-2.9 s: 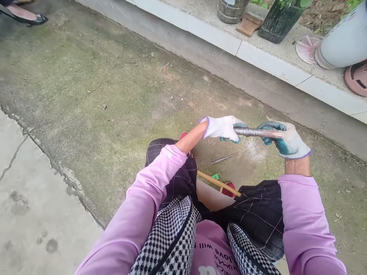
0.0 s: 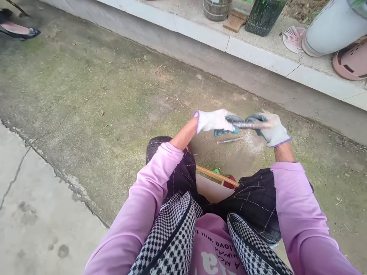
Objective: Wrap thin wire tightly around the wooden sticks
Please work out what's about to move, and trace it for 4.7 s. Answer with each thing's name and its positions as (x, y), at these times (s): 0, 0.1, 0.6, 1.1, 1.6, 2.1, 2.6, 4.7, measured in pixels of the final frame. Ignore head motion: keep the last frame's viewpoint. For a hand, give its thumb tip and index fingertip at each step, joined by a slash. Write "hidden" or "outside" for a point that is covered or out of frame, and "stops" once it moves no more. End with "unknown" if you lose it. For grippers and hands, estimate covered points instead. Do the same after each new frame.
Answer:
thick wooden stick wrapped with wire: (249, 125) (248, 107) (234, 120) (234, 108) (254, 111) (233, 112) (247, 117) (243, 122)
right hand: (248, 123)/(245, 125) (243, 122)/(240, 125) (237, 131)/(234, 131) (244, 124)/(241, 126) (251, 117)/(249, 118) (239, 129)/(236, 131) (246, 121)/(244, 122) (244, 123)/(244, 123)

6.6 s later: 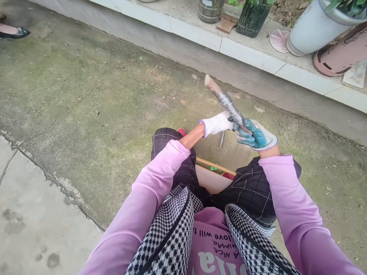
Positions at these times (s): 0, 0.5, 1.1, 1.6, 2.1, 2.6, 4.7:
thick wooden stick wrapped with wire: (228, 104) (232, 109) (233, 144) (236, 124) (229, 144) (234, 131) (228, 143)
left hand: (235, 126)/(237, 126) (228, 133)/(225, 137) (223, 128)/(224, 130) (226, 136)/(224, 138) (225, 126)/(226, 128) unknown
right hand: (240, 121)/(239, 129) (237, 126)/(240, 129) (246, 153)/(241, 146) (245, 135)/(243, 129) (245, 152)/(241, 145) (243, 140)/(240, 137) (241, 149)/(236, 144)

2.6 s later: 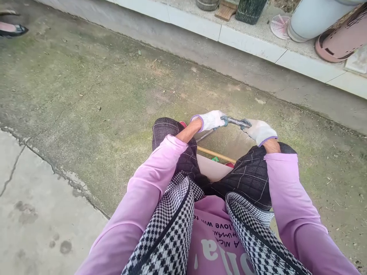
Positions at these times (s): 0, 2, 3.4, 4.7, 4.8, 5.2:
thick wooden stick wrapped with wire: (234, 121) (228, 133) (236, 120) (233, 125) (234, 133) (239, 86)
right hand: (242, 130)/(240, 127) (241, 137)/(236, 134) (237, 127)/(234, 121) (241, 134)/(240, 131) (242, 139)/(241, 137) (245, 108)/(242, 105)

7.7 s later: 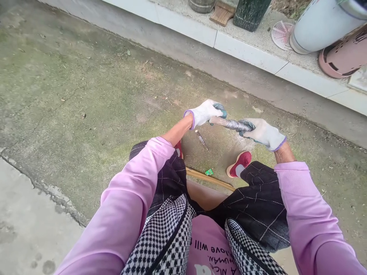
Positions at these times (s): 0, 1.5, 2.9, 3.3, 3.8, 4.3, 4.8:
thick wooden stick wrapped with wire: (231, 125) (230, 133) (230, 131) (238, 99) (228, 134) (240, 112) (243, 106)
left hand: (223, 117)/(224, 117) (218, 120)/(219, 121) (217, 111)/(218, 114) (224, 122)/(224, 125) (220, 125)/(222, 128) (236, 114)/(229, 119) (236, 110)/(233, 113)
right hand: (241, 134)/(238, 131) (240, 143)/(241, 140) (239, 142)/(241, 138) (236, 116)/(238, 112) (241, 142)/(241, 141) (242, 132)/(240, 126) (242, 130)/(240, 122)

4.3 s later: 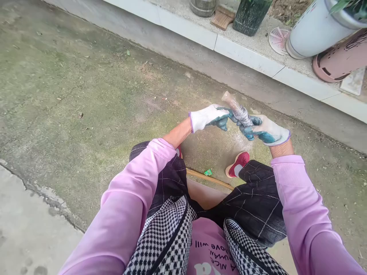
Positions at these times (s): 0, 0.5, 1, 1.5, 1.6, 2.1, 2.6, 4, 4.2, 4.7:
thick wooden stick wrapped with wire: (240, 113) (243, 107) (234, 108) (230, 102) (232, 99) (238, 95) (224, 138) (226, 134) (226, 135) (238, 100)
left hand: (235, 115)/(229, 120) (236, 110)/(232, 114) (229, 112)/(228, 112) (227, 117)/(228, 116) (229, 115)/(229, 114) (226, 118)/(228, 119) (218, 127)/(219, 128) unknown
right hand: (242, 132)/(239, 127) (241, 130)/(239, 122) (235, 130)/(233, 125) (232, 121)/(235, 117) (233, 120)/(235, 115) (233, 113)/(235, 109) (237, 145)/(238, 143) (240, 142)/(239, 140) (237, 145)/(238, 142) (233, 118)/(237, 113)

